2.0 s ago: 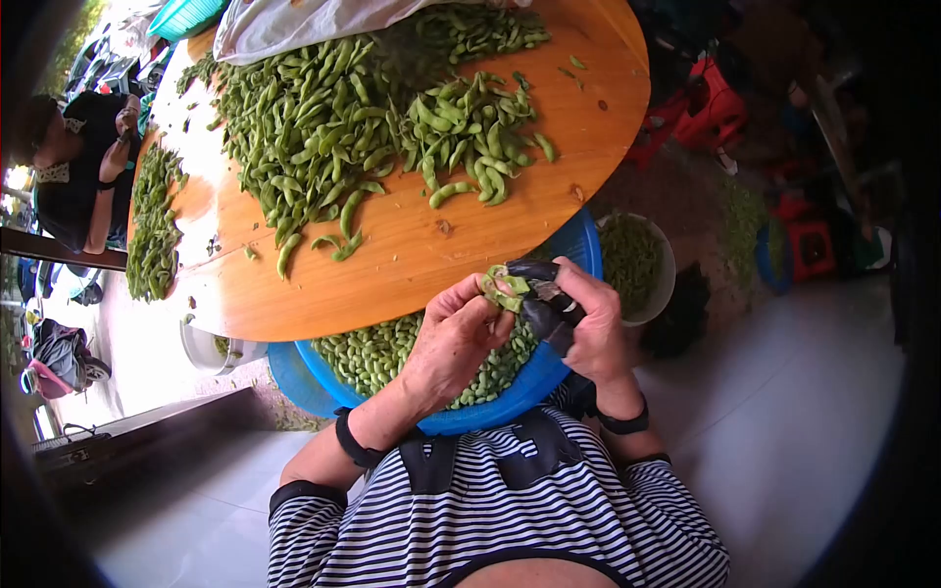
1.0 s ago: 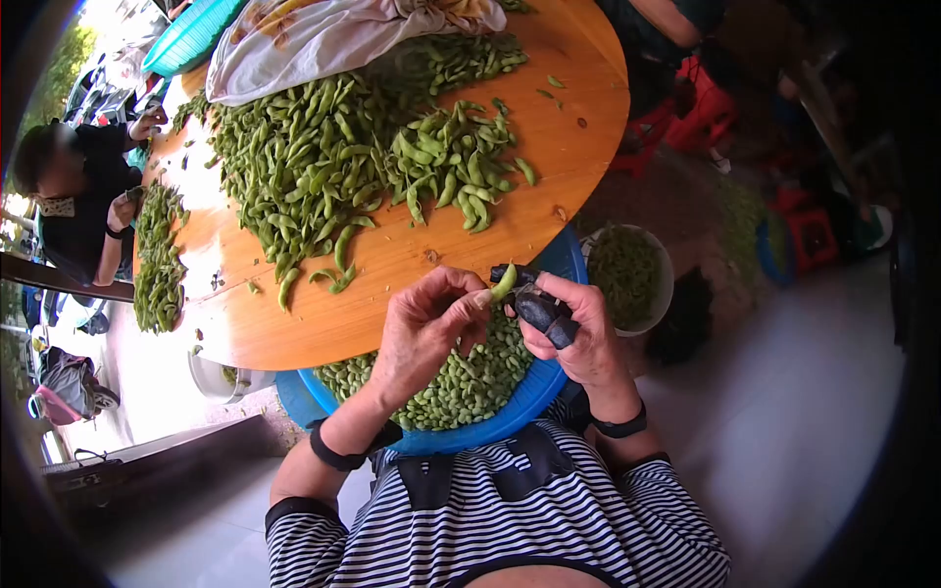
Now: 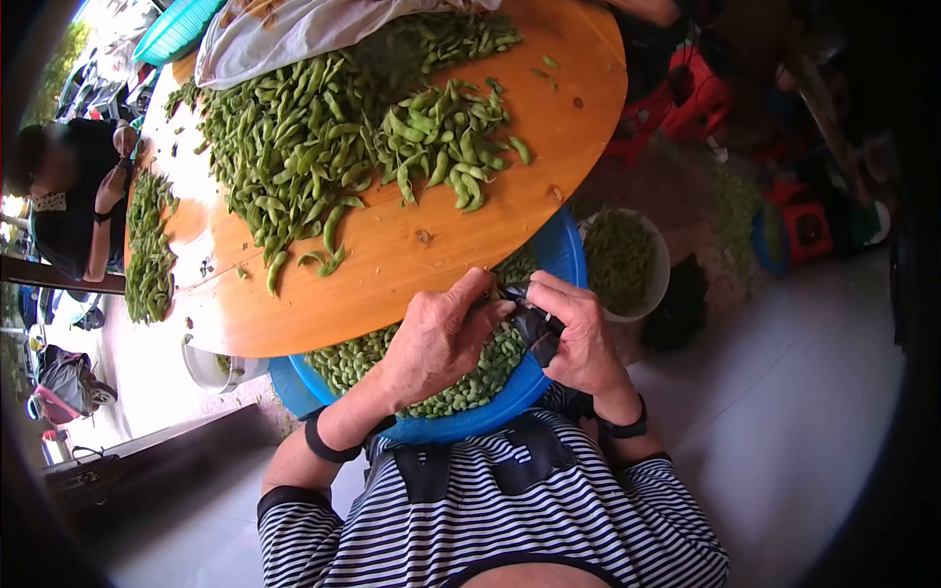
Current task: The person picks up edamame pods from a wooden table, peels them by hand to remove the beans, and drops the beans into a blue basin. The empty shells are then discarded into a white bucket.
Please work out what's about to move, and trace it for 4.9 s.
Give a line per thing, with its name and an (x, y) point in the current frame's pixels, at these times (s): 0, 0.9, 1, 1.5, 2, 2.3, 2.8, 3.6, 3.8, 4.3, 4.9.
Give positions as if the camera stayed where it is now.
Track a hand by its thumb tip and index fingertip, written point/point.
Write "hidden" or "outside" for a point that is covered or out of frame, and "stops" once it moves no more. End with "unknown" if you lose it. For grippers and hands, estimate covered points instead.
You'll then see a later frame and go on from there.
green edamame pod: (501, 287) (491, 288) (487, 285) (485, 290) (487, 292) (474, 296) (472, 311) (607, 259) hidden hidden hidden
green edamame pod: hidden hidden hidden hidden hidden hidden hidden hidden hidden (439, 166) (493, 289)
left hand: (493, 311)/(490, 296) (481, 299)/(503, 266) (489, 293)/(505, 266) (490, 298)/(506, 295) (479, 299)/(499, 298) (479, 308)/(490, 310) (485, 311)/(494, 303) (510, 316)/(514, 315) (478, 246)/(499, 229) (450, 172)/(457, 165) (479, 305)/(484, 293)
right hand: (533, 332)/(534, 307) (514, 331)/(520, 293) (513, 329)/(517, 290) (509, 330)/(514, 306) (516, 322)/(519, 310) (506, 334)/(512, 313) (506, 348)/(512, 319) (628, 254)/(626, 239) (688, 247)/(690, 226) (616, 255)/(623, 245) (523, 318)/(523, 322)

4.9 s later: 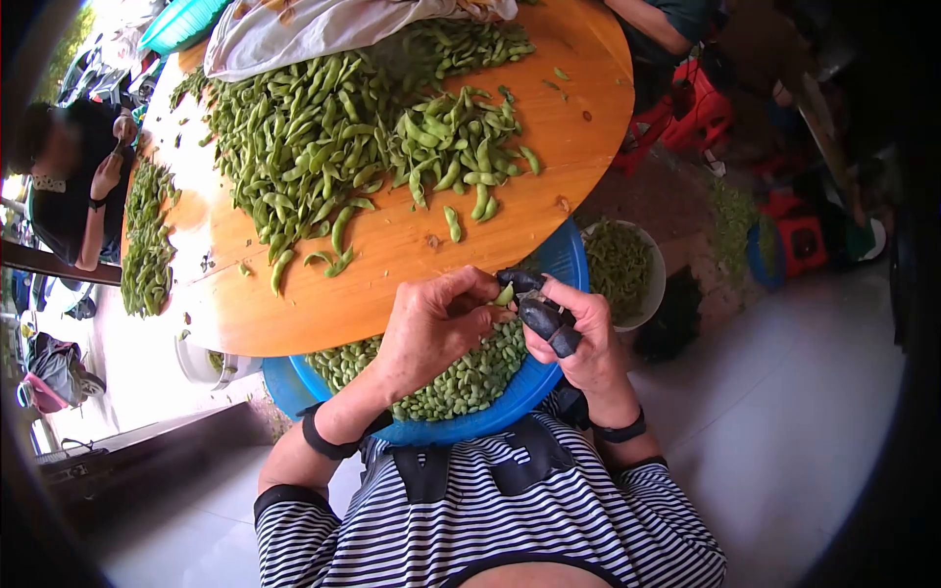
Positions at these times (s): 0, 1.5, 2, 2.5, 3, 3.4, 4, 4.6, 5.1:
green edamame pod: (504, 295) hidden (628, 250) hidden hidden hidden hidden hidden hidden
green edamame pod: (453, 223) (453, 223) (453, 223) (483, 258) (515, 295) (519, 302) (516, 306) (504, 300) (505, 308)
left hand: (489, 311)/(495, 299) (496, 315)/(511, 306) (482, 358)/(519, 341) (446, 232)/(460, 225) (507, 304)/(503, 298) (514, 303)/(500, 282) (514, 318)/(508, 301) (505, 300)/(516, 302) (503, 310)/(516, 301)
right hand: (535, 325)/(533, 328) (519, 343)/(526, 322) (645, 285)/(648, 275) (624, 279)/(627, 269) (540, 321)/(536, 312) (542, 328)/(542, 320) (534, 332)/(538, 324) (525, 342)/(535, 323) (533, 328)/(538, 312)

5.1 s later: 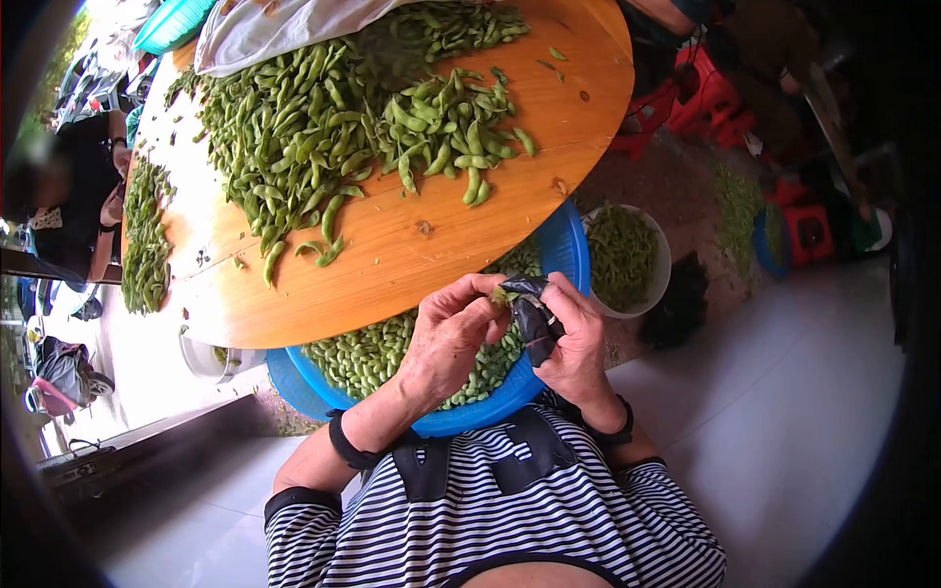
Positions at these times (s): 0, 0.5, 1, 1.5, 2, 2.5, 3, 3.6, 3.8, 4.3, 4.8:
green edamame pod: (498, 295) (627, 244) hidden hidden hidden hidden hidden hidden hidden hidden hidden
green edamame pod: (472, 185) (472, 185) (488, 215) (506, 250) (518, 268) (513, 289) (506, 277) (499, 278) (497, 278) (500, 289) hidden
left hand: (495, 297)/(509, 288) (493, 331)/(515, 318) (462, 194)/(454, 184) (495, 266)/(490, 270) (489, 287)/(491, 284) (526, 301)/(510, 280) (502, 288)/(523, 271) (498, 287)/(520, 268) (500, 287)/(516, 275) (491, 289)/(507, 295) (472, 244)/(485, 230)
right hand: (527, 317)/(531, 300) (649, 265)/(640, 261) (643, 263)/(646, 245) (530, 294)/(524, 287) (549, 288)/(542, 303) (539, 313)/(542, 303) (531, 317)/(535, 297) (514, 326)/(522, 288) (518, 324)/(524, 293) (526, 300)/(541, 300) (665, 272)/(666, 253)

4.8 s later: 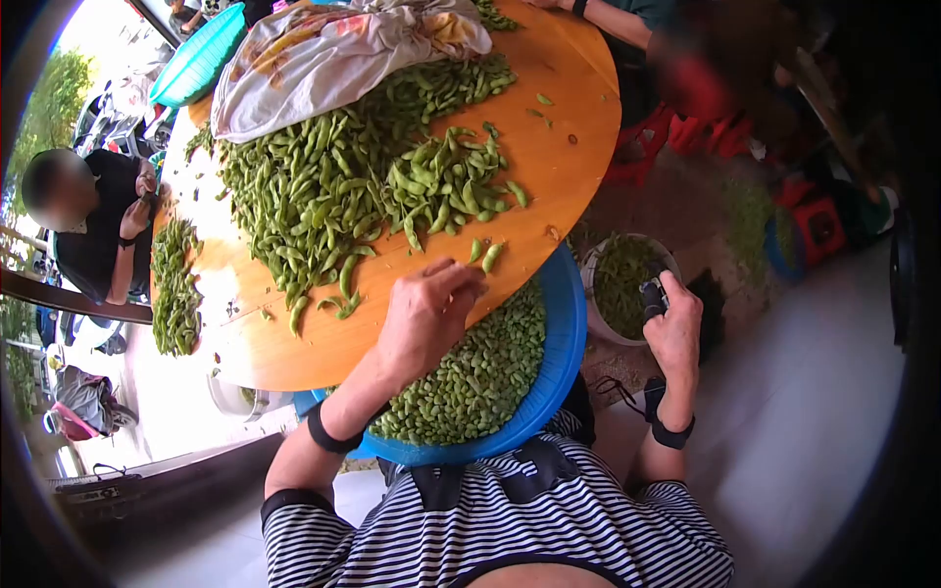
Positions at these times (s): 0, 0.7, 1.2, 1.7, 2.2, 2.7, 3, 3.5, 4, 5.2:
green edamame pod: (491, 257) (527, 307) (522, 332) (516, 318) (494, 319) hidden hidden hidden hidden hidden
small green edamame pod: (475, 251) (475, 251) (475, 251) (475, 251) (475, 251) (475, 251) (496, 268) (511, 332) hidden hidden
left hand: (470, 296)/(481, 283) (513, 313)/(519, 314) (504, 330)/(511, 335) (508, 322)/(506, 327) (488, 328)/(500, 312) (459, 267)/(469, 260) (484, 273)/(487, 263) (504, 341)/(502, 343) (482, 370)/(474, 361) (497, 310)/(498, 306)
right hand: (659, 303)/(659, 284) (552, 325)/(541, 332) (552, 326)/(535, 337) (542, 349)/(546, 339) (522, 364)/(526, 343) (664, 307)/(664, 284) (594, 318)/(595, 304) (534, 357)/(537, 356) (530, 365)/(517, 344) (561, 334)/(557, 331)

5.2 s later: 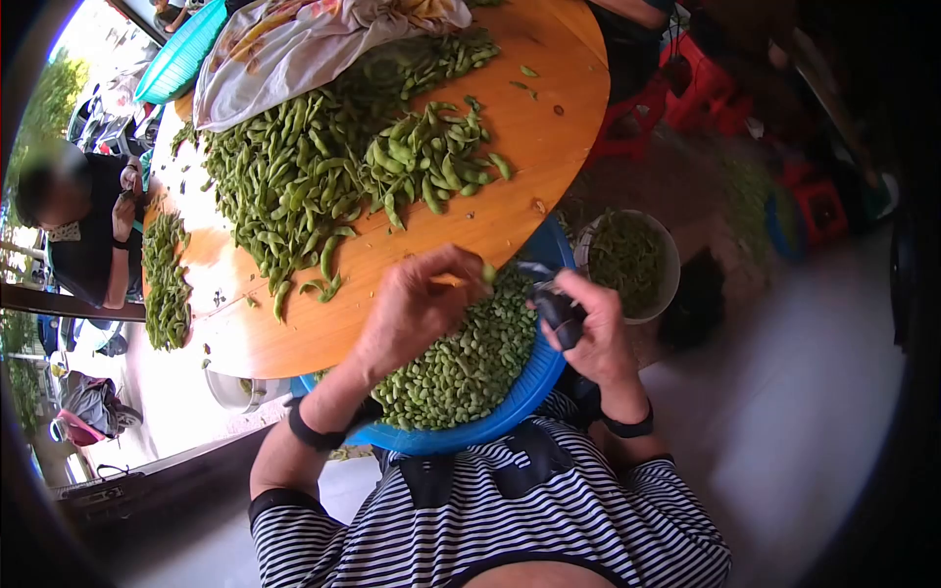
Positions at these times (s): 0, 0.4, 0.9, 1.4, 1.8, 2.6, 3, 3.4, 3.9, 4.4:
green edamame pod: (488, 273) (492, 308) (496, 323) (483, 314) (462, 305) (508, 301) hidden hidden hidden hidden
left hand: (478, 287)/(479, 283) (486, 320)/(481, 319) (489, 336)/(480, 331) (475, 315)/(480, 324) (454, 305)/(482, 294) (485, 323)/(506, 305) (442, 198)/(458, 173) (439, 217)/(450, 210) (467, 300)/(484, 296) (484, 303)/(486, 293)
right hand: (548, 312)/(544, 308) (513, 333)/(516, 319) (530, 318)/(511, 331) (508, 337)/(516, 327) (495, 337)/(493, 311) (536, 319)/(542, 301) (649, 271)/(648, 251) (578, 283)/(581, 271) (507, 309)/(505, 298) (521, 312)/(512, 317)

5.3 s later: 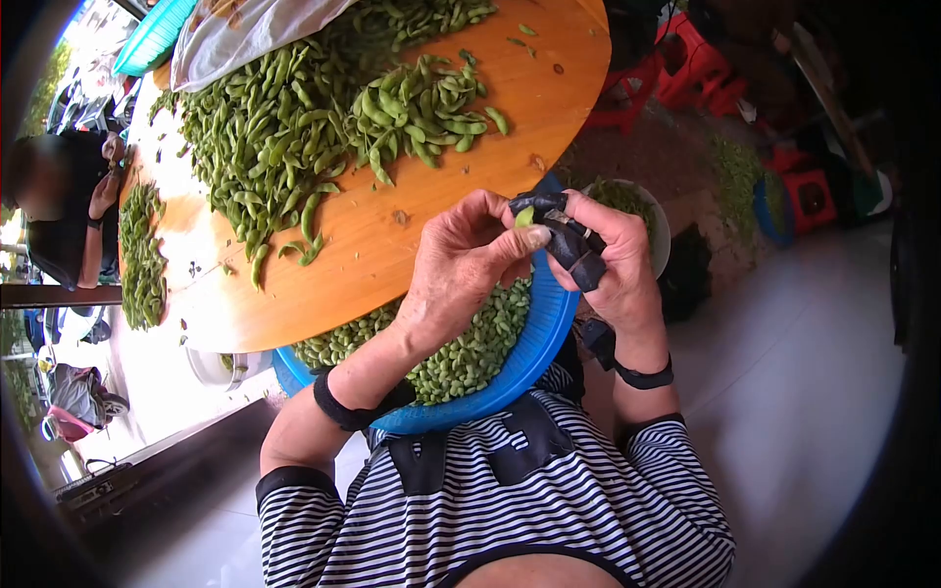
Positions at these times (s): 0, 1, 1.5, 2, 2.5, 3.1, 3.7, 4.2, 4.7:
green edamame pod: (525, 218) (518, 229) (555, 233) hidden hidden hidden hidden hidden hidden
left hand: (538, 230)/(529, 236) (509, 236)/(521, 237) (520, 269)/(537, 258) (514, 283)/(511, 278) (516, 274)/(516, 274) (584, 350)/(620, 330) (494, 285)/(506, 274) (505, 251)/(505, 249) (510, 254)/(508, 247)
right hand: (553, 253)/(554, 244) (537, 270)/(543, 243) (577, 260)/(578, 252) (649, 248)/(650, 229) (643, 255)/(643, 235) (664, 255)/(662, 242) (636, 229)/(633, 217) (635, 244)/(630, 233) (630, 249)/(627, 237)

